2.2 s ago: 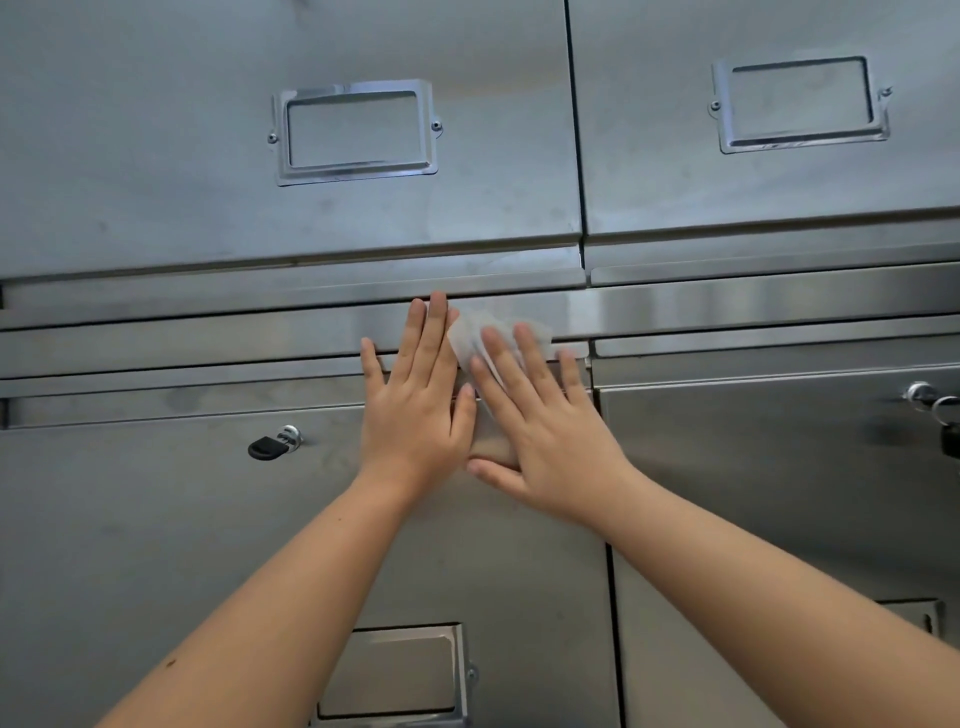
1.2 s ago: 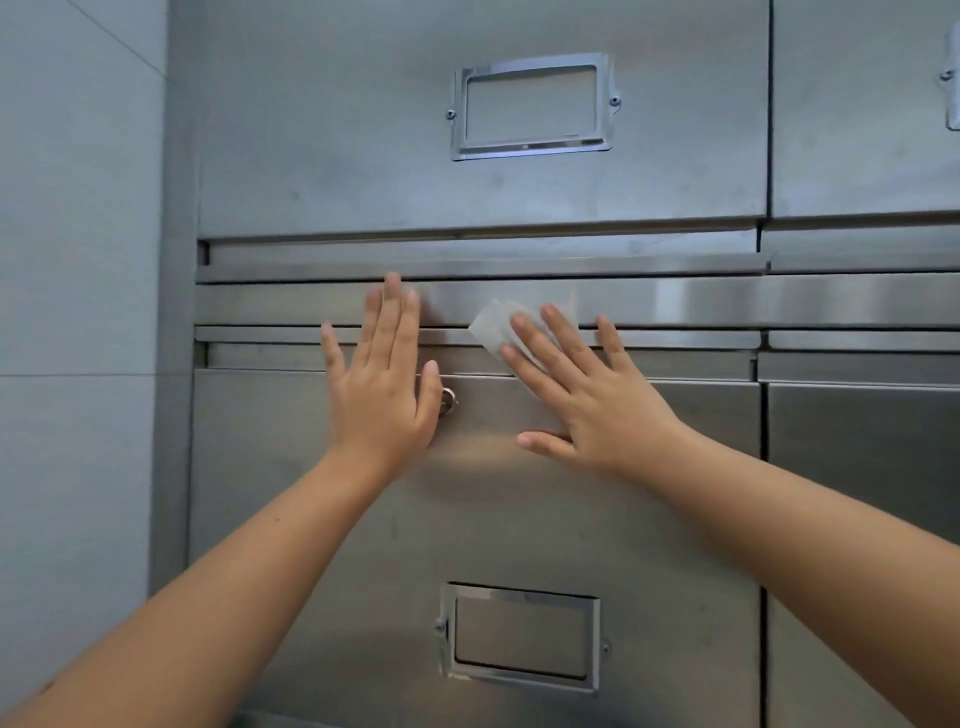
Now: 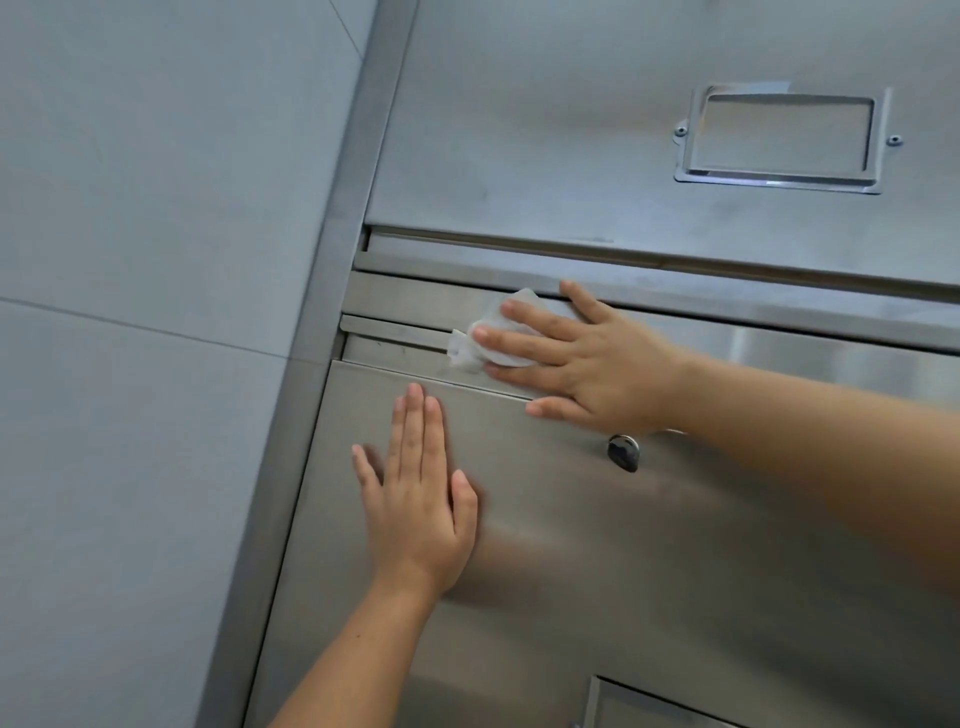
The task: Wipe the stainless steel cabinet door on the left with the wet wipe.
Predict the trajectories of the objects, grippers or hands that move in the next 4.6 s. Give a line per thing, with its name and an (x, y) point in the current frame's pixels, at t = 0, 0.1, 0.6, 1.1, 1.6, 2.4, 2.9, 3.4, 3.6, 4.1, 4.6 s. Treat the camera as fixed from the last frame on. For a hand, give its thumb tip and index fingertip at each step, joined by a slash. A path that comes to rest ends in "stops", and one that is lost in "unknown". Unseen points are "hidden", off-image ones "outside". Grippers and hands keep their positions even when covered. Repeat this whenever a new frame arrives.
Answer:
white wet wipe: (498, 332) (457, 323) (352, 306) (461, 326) (673, 359) outside outside outside outside (848, 484) (737, 463)
left hand: (454, 468)/(426, 398) (453, 466)/(425, 399) (455, 467)/(429, 403) (451, 471)/(429, 404) (479, 476)/(434, 411) (867, 574)/(844, 474) (863, 569)/(833, 470) (844, 565)/(804, 471) (847, 569)/(811, 474) (737, 596)/(756, 517) (695, 568)/(674, 484)
right hand: (523, 403)/(473, 360) (475, 387)/(435, 345) (366, 349)/(326, 326) (496, 369)/(451, 356) (709, 410)/(651, 380) outside outside outside outside/(910, 491) (876, 575)/(810, 475) (756, 550)/(701, 445)

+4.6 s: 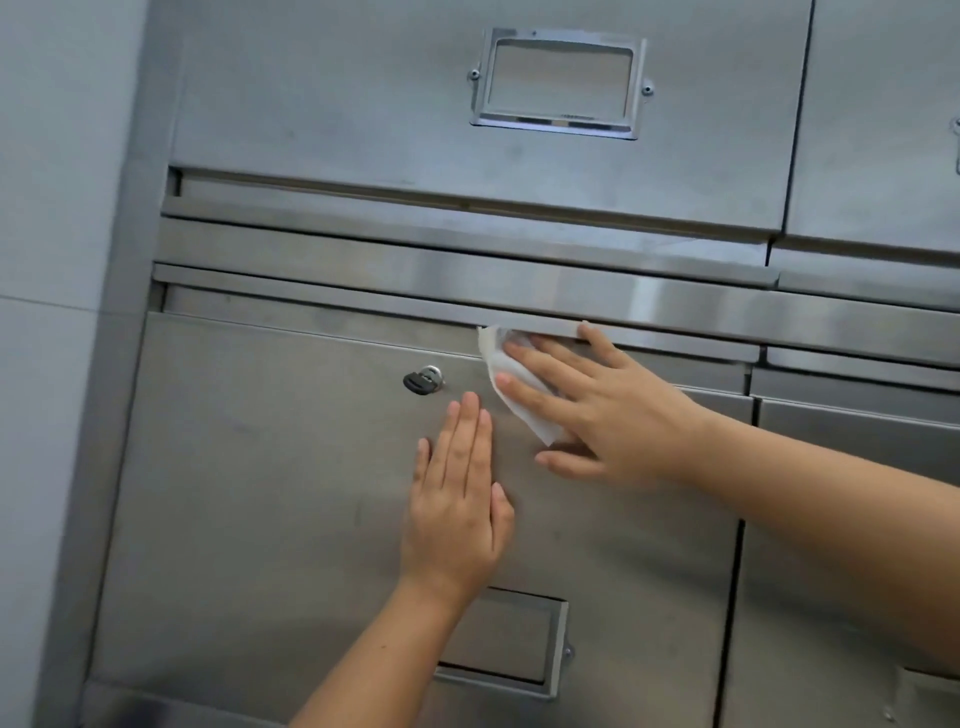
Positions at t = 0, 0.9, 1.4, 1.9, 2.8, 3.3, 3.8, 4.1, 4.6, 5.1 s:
white wet wipe: (523, 383) (390, 352) (309, 345) (184, 327) (317, 342) (495, 375) (633, 398) (730, 410) (869, 442) (821, 429)
left hand: (490, 474)/(475, 405) (412, 469)/(382, 410) (382, 473)/(337, 428) (387, 472)/(343, 432) (376, 476)/(331, 436) (382, 472)/(325, 435) (585, 496)/(539, 415) (705, 428)/(676, 351) (724, 454)/(705, 382) (721, 451)/(706, 380)
right hand: (534, 452)/(497, 370) (416, 405)/(361, 353) (324, 390)/(281, 351) (200, 380)/(153, 327) (329, 367)/(304, 349) (520, 410)/(473, 370) (645, 451)/(600, 385) (730, 475)/(692, 396) (843, 483)/(830, 422) (805, 462)/(803, 402)

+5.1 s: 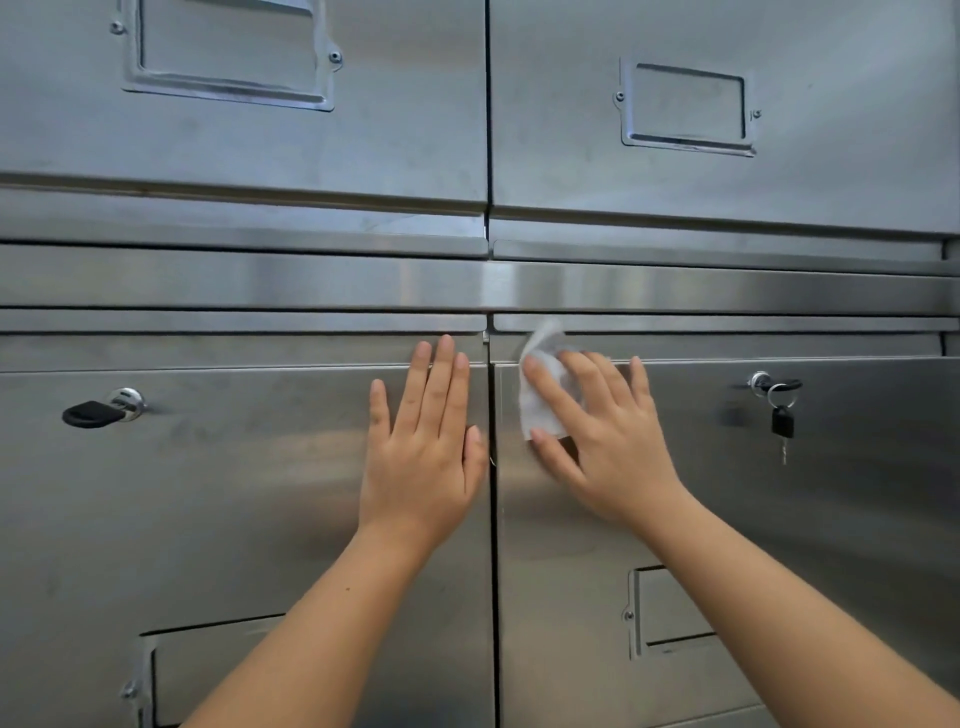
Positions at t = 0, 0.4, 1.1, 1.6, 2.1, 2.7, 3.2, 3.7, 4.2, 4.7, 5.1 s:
white wet wipe: (547, 383) (509, 379) (660, 376) (756, 367) (841, 368) (901, 366) (927, 361) (943, 325) (943, 314) (851, 317) (769, 320)
left hand: (466, 420)/(449, 353) (468, 417)/(448, 352) (611, 402)/(598, 336) (648, 408)/(630, 346) (649, 408)/(630, 345) (651, 409)/(631, 344) stops
right hand: (534, 416)/(536, 360) (485, 409)/(497, 355) (648, 403)/(656, 352) (766, 371)/(744, 341) (805, 401)/(823, 342) (863, 391)/(872, 343) (901, 377)/(909, 338) (892, 338)/(935, 309) (879, 340)/(910, 296) (806, 365)/(817, 309) (773, 371)/(734, 334)

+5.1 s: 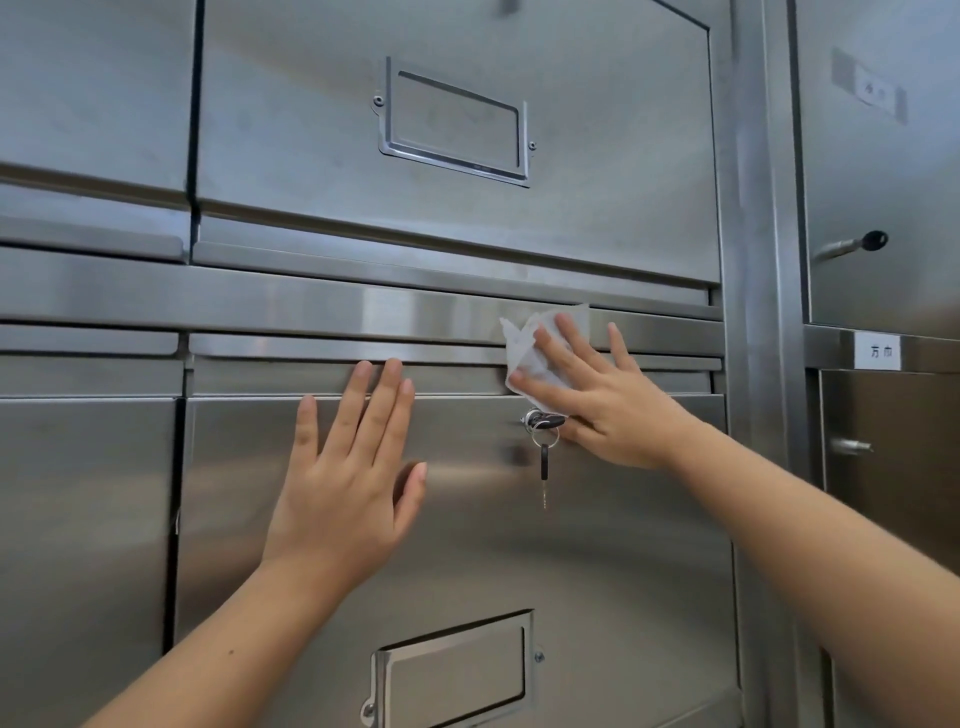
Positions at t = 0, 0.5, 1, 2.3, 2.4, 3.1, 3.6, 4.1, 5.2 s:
white wet wipe: (543, 354) (461, 333) (442, 333) (203, 317) (210, 317) (133, 328) (151, 321) (147, 325) (287, 430)
left hand: (414, 455)/(392, 379) (409, 451)/(386, 373) (392, 445)/(362, 366) (181, 499)/(155, 406) (180, 498)/(155, 406) (169, 497)/(126, 407) (175, 498)/(148, 405) (170, 501)/(148, 407) (167, 527)/(143, 435)
right hand: (548, 408)/(511, 367) (485, 378)/(437, 360) (457, 396)/(418, 362) (209, 400)/(188, 346) (192, 397)/(185, 353) (174, 405)/(114, 359) (185, 400)/(130, 349) (175, 400)/(121, 352) (262, 489)/(266, 417)

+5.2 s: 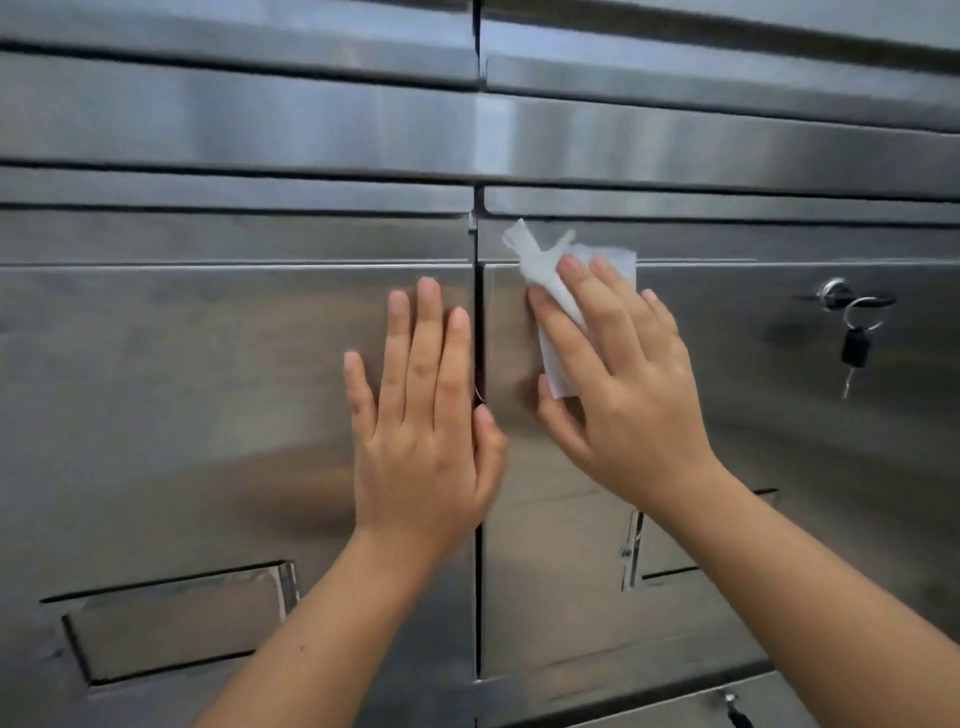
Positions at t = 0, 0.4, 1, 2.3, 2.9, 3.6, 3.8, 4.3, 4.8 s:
white wet wipe: (573, 300) (557, 291) outside hidden outside outside outside outside hidden
left hand: (470, 393)/(445, 304) (504, 322)/(482, 234) outside unknown
right hand: (551, 362)/(547, 285) (558, 310)/(536, 262) (621, 23)/outside unknown

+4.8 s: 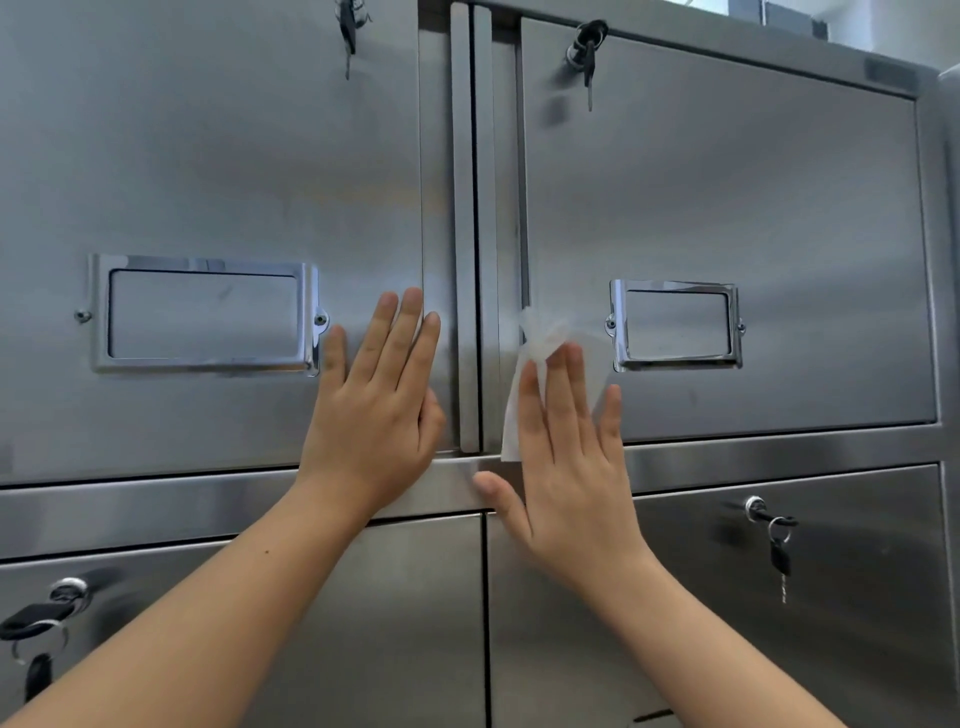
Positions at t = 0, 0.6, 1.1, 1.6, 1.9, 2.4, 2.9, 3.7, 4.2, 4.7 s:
white wet wipe: (552, 378) (513, 375) (516, 376) (517, 384) (517, 348) (508, 344) (504, 285) (497, 129) (495, 38) (493, 32)
left hand: (425, 383)/(422, 310) (426, 381)/(423, 309) (423, 382)/(421, 308) (425, 381)/(422, 308) (426, 381)/(421, 309) (425, 380)/(421, 310) (417, 314)/(414, 240) (417, 231)/(408, 158) (414, 232)/(406, 158) (408, 232)/(399, 155)
right hand: (479, 445)/(533, 354) (448, 446)/(488, 349) (449, 432)/(488, 346) (446, 442)/(498, 360) (447, 401)/(494, 315) (436, 411)/(491, 323) (433, 355)/(491, 258) (435, 178)/(479, 92) (435, 87)/(478, 17) (420, 78)/(474, 4)

